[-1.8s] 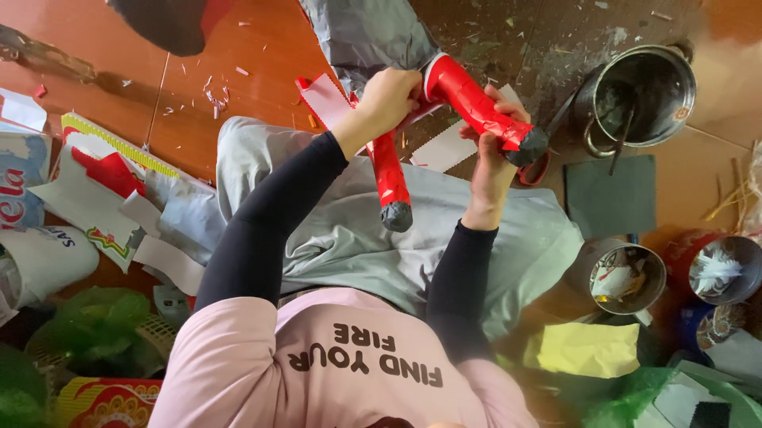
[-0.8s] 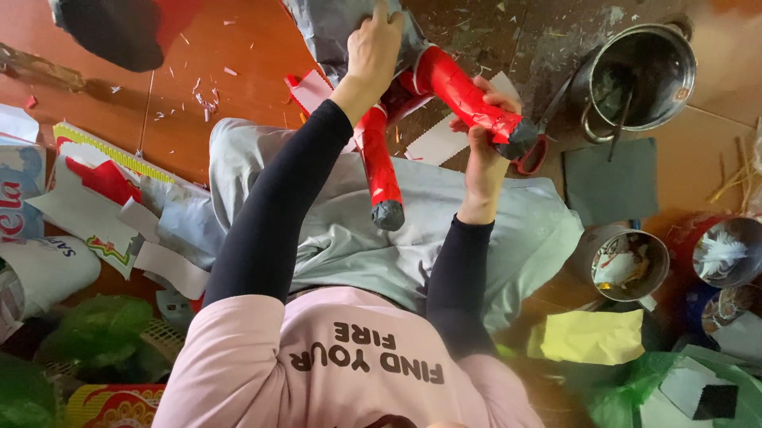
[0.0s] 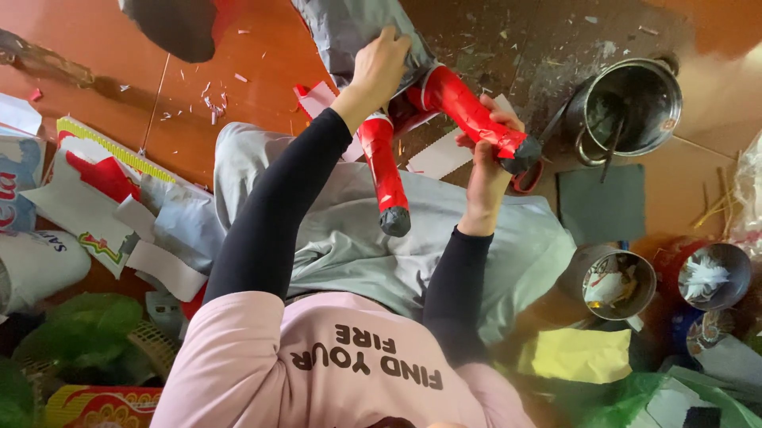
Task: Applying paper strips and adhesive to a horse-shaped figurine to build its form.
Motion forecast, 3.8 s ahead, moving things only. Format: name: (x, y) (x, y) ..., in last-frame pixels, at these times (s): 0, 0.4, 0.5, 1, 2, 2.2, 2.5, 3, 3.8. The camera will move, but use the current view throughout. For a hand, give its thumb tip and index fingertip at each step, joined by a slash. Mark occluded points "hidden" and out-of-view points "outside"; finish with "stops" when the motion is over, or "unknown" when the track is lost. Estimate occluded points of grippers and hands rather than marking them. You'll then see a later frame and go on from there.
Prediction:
red and grey paper horse figurine: (355, 26) (353, 21) (353, 24) (363, 33) (357, 32) (358, 31) (358, 32) (360, 32) (336, 37)
left hand: (403, 68)/(405, 49) (405, 53)/(416, 45) (413, 54)/(419, 48) (399, 104)/(403, 101) (410, 92)/(414, 83) (407, 75)/(416, 59) (405, 93)/(412, 66) (410, 109)/(420, 92) (283, 6)/outside

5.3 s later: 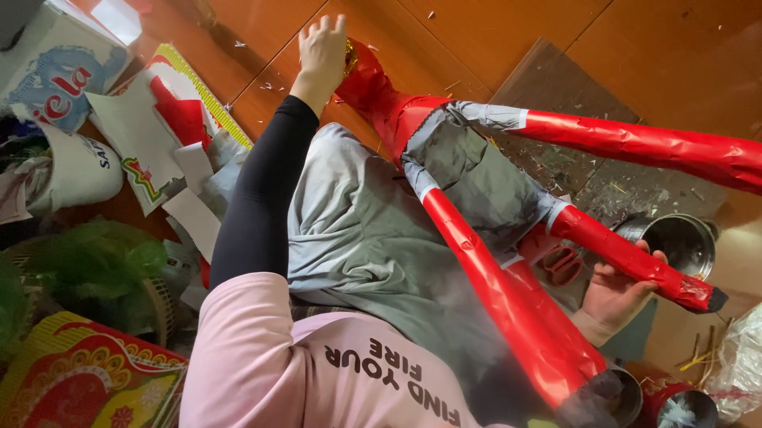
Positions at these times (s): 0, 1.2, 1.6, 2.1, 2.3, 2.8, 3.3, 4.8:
red and grey paper horse figurine: (474, 178) (477, 176) (470, 174) (468, 170) stops
left hand: (335, 51)/(339, 14) (342, 37)/(344, 35) (321, 34)/(316, 28) (330, 46)/(329, 11) (328, 46)/(337, 9) (327, 39)/(321, 15) (327, 55)/(312, 31) (357, 70)/(358, 52)

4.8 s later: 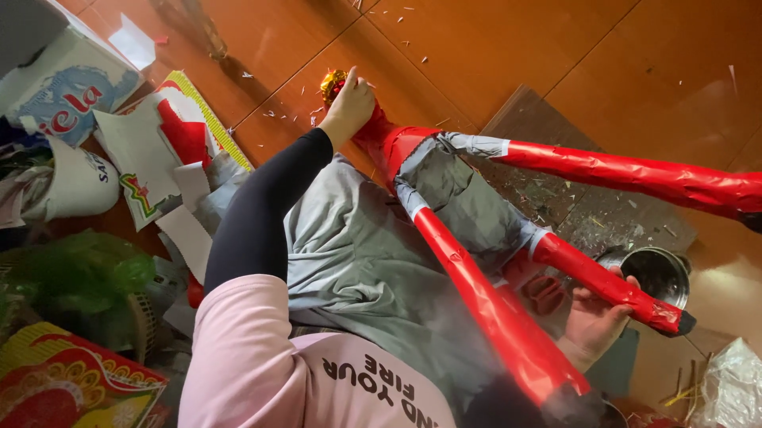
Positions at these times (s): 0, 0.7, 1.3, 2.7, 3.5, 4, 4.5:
red and grey paper horse figurine: (461, 200) (459, 200) (460, 202) (417, 102) (432, 17) stops
left hand: (364, 108)/(366, 92) (369, 103)/(370, 87) (372, 164)/(382, 149) (333, 142)/(349, 142) (430, 220)/(437, 222) (409, 229)/(416, 203) (404, 224)/(406, 211)
right hand: (630, 313)/(632, 282) (631, 313)/(633, 284) (625, 315)/(628, 286) (417, 138)/(429, 126) (452, 245)/(449, 246) (581, 362)/(550, 351) outside

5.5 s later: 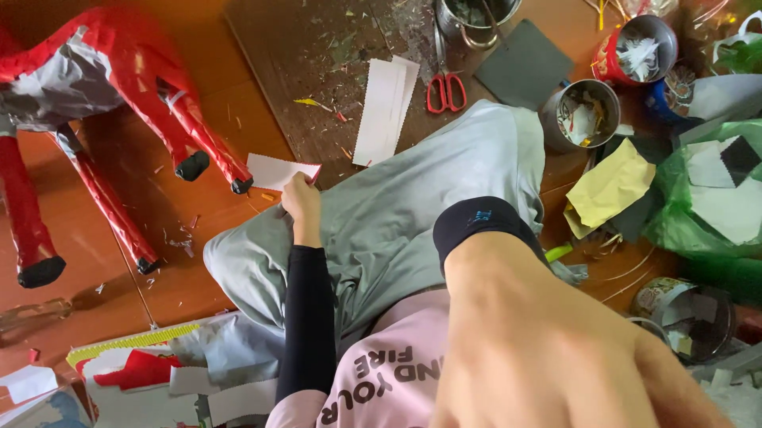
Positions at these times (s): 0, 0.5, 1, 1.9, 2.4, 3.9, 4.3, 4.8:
red and white paper strip: (283, 174) (294, 172) (321, 138) (332, 139) (322, 140) (338, 132) (342, 126) (340, 134)
thin glue brush stick: (492, 20) (492, 20) (492, 20) outside (482, 40) (321, 148) (352, 185) (317, 128)
left hand: (308, 182)/(308, 180) (310, 174)/(308, 179) (325, 152)/(318, 151) (335, 159)/(329, 155) (329, 157)/(323, 149) (339, 151)/(341, 149) stops
right hand: outside/(619, 425) (726, 377)/(632, 388) (343, 170)/(333, 123) (534, 25)/(532, 9) (494, 73)/(490, 66) (382, 157)/(364, 148) (408, 202)/(395, 192) (377, 154)/(354, 135)

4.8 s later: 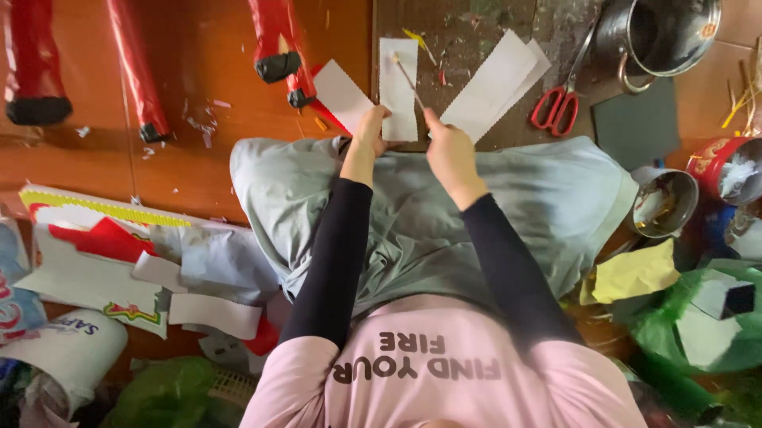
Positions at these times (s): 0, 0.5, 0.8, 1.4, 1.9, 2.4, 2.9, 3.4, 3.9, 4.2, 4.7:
red and grey paper horse figurine: (155, 36) (155, 36) (155, 36) (155, 36) (155, 36) (155, 36) outside outside outside outside outside
red and white paper strip: (399, 90) (399, 87) (400, 89) (389, 82) (379, 88) (378, 87) (395, 101) (394, 118) (427, 215) (454, 57) outside
thin glue brush stick: (410, 86) (425, 101) (403, 76) (613, 43) stops
left hand: (389, 110)/(392, 107) (390, 107)/(394, 103) (391, 108)/(394, 106) (381, 97)/(382, 101) (371, 88)/(373, 90) (341, 39)/(335, 36) (237, 2)/outside outside (369, 108)/(344, 48) (373, 124)/(352, 70) (379, 16)/outside
right hand: (439, 137)/(428, 107) (452, 140)/(442, 115) (430, 122)/(418, 100) (623, 54)/(622, 42) (440, 91)/(440, 106) (391, 109)/(395, 104) (409, 100)/(406, 93) (400, 114)/(398, 111) (430, 200)/(424, 192) outside outside

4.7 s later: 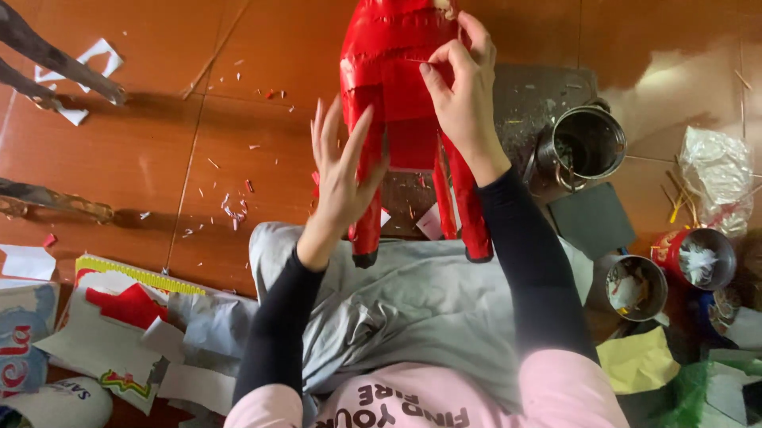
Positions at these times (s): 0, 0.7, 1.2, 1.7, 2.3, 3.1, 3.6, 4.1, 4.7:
red and grey paper horse figurine: (402, 71) (404, 77) (404, 81) (414, 81) (418, 94) (426, 84) (419, 90) stops
red and white paper strip: (411, 117) (407, 114) (405, 114) (405, 107) (410, 118) (412, 99) (407, 101) (411, 96) (412, 95)
left hand: (382, 161)/(365, 115) (388, 102)/(389, 61) (390, 106)/(390, 62) (395, 120)/(334, 60) (400, 130)/(346, 69) (408, 128)/(350, 68) (407, 128)/(347, 70) (406, 129)/(350, 79) (401, 110)/(360, 57)
right hand: (421, 66)/(436, 68) (421, 62)/(457, 39) (426, 109)/(421, 64) (479, 141)/(482, 124) (418, 161)/(421, 158) (416, 123)/(416, 107) (418, 125)/(417, 118) (422, 125)/(427, 110) (426, 125)/(417, 121)

